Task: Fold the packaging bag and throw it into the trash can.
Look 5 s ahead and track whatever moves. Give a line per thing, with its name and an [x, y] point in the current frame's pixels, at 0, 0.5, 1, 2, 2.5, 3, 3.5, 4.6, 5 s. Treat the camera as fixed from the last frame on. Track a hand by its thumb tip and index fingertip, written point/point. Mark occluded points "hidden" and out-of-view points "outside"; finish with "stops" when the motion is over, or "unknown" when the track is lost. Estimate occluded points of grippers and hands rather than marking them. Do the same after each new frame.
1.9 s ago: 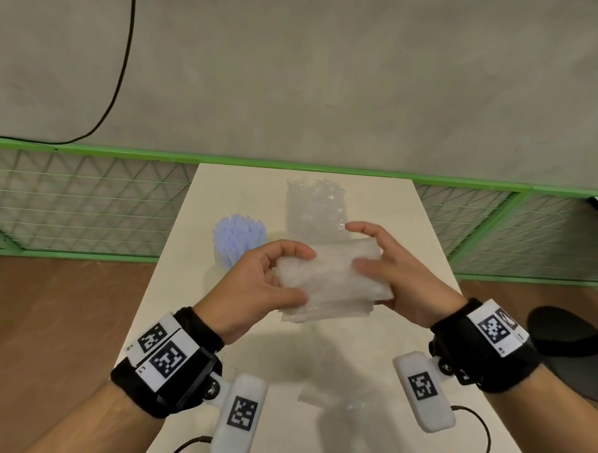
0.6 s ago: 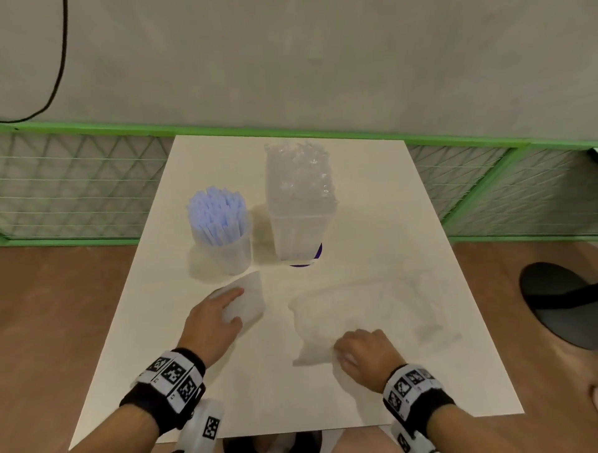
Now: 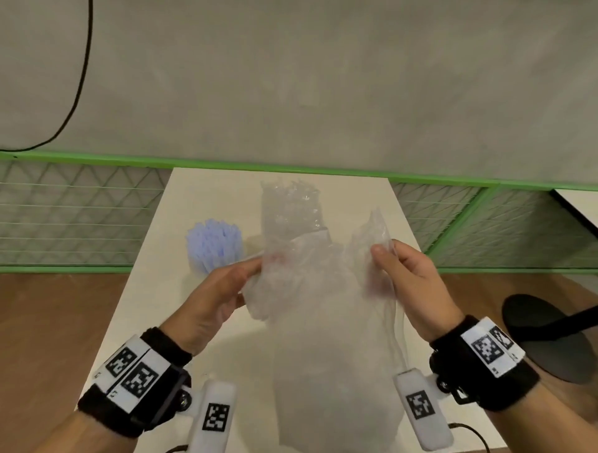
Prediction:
small folded translucent plastic bag: [285, 266] [251, 238] hidden hidden [265, 225] [259, 248] [253, 273] [241, 263] [236, 260]
large clear plastic packaging bag: [332, 332] [287, 283] [273, 263] [338, 309] [320, 281] [331, 255] [325, 239] [314, 201] [326, 240]
left hand: [261, 272]/[288, 255] [244, 235]/[246, 230] [222, 214]/[226, 215] [243, 254]/[248, 265] [265, 278]/[249, 240] [250, 261]/[288, 276] [260, 276]/[278, 258] [313, 273]/[298, 232] [225, 228]/[269, 239]
right hand: [371, 242]/[375, 271] [370, 207]/[355, 226] [320, 281]/[319, 278] [401, 225]/[391, 245] [377, 272]/[365, 253] [383, 263]/[369, 217] [375, 264]/[365, 232] [344, 237]/[319, 233] [364, 236]/[341, 225]

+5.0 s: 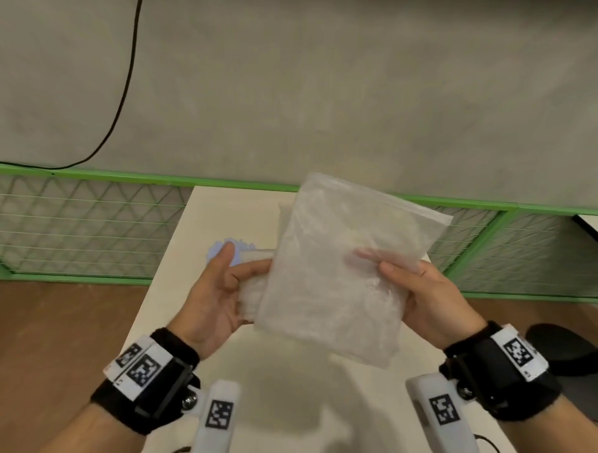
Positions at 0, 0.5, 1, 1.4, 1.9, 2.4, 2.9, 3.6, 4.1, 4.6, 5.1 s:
small folded translucent plastic bag: [257, 282] [257, 290] [257, 298] [290, 339] [289, 327] [288, 328] [286, 329] hidden hidden [250, 260] [260, 258]
large clear plastic packaging bag: [344, 266] [342, 287] [352, 300] [335, 294] [338, 313] [330, 309] [334, 334] [316, 312] [301, 304] [294, 288] [293, 275]
left hand: [249, 253]/[288, 262] [292, 290]/[303, 269] [263, 253]/[290, 271] [286, 258]/[307, 289] [312, 294]/[311, 294] [325, 305]/[328, 301] [303, 298]/[312, 320] [300, 310]/[301, 305] [301, 309]/[304, 287] [269, 289]/[286, 255] [279, 274]/[271, 237]
right hand: [381, 262]/[358, 251] [371, 280]/[361, 283] [410, 293]/[407, 295] [398, 297]/[373, 305] [340, 308]/[329, 288] [339, 291]/[319, 277] [351, 317]/[328, 315] [342, 307]/[320, 284] [305, 261]/[311, 277] [299, 259]/[293, 258] [295, 254]/[307, 230]

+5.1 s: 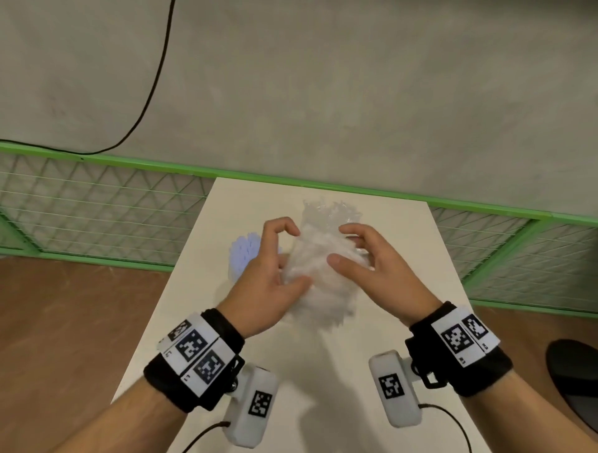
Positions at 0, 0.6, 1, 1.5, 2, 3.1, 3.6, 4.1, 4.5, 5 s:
small folded translucent plastic bag: [290, 259] [298, 257] [296, 275] [284, 296] hidden hidden hidden hidden hidden hidden
large clear plastic packaging bag: [322, 278] [329, 278] [325, 290] [307, 305] hidden hidden hidden hidden hidden hidden
cup of blue straws: [245, 258] [245, 258] [245, 258] [245, 258] [245, 258] [245, 258] [245, 258] [245, 258] [256, 269] [276, 277]
tall clear container of clear straws: [331, 224] [331, 224] [331, 224] [331, 224] [331, 224] [331, 224] [331, 224] [331, 224] [327, 255] [359, 275]
left hand: [308, 276]/[303, 238] [352, 294]/[334, 235] [342, 319]/[325, 249] [307, 337]/[301, 273] unknown
right hand: [327, 257]/[338, 232] [335, 273]/[319, 266] [335, 295]/[315, 274] [324, 292]/[308, 282] unknown

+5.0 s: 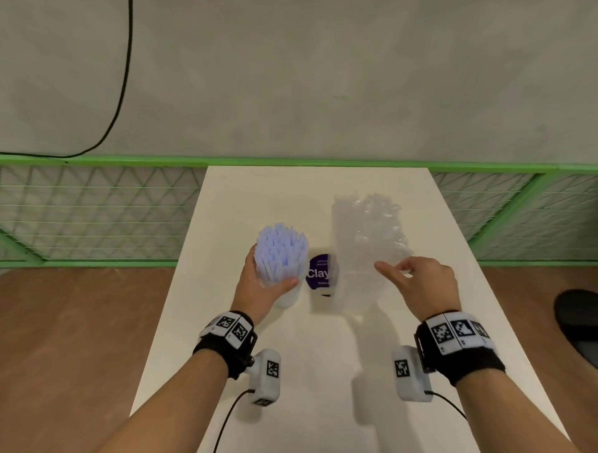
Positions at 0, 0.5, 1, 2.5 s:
cup of blue straws: [281, 262] [298, 252] [301, 178] [298, 155]
tall clear container of clear straws: [366, 252] [385, 243] [358, 170] [343, 144]
left hand: [298, 279]/[266, 243] [315, 267]/[279, 239] [314, 180]/[287, 166] [310, 152]/[282, 140]
right hand: [378, 263]/[395, 274] [387, 260]/[418, 231] [364, 168]/[382, 151] [348, 136]/[367, 125]

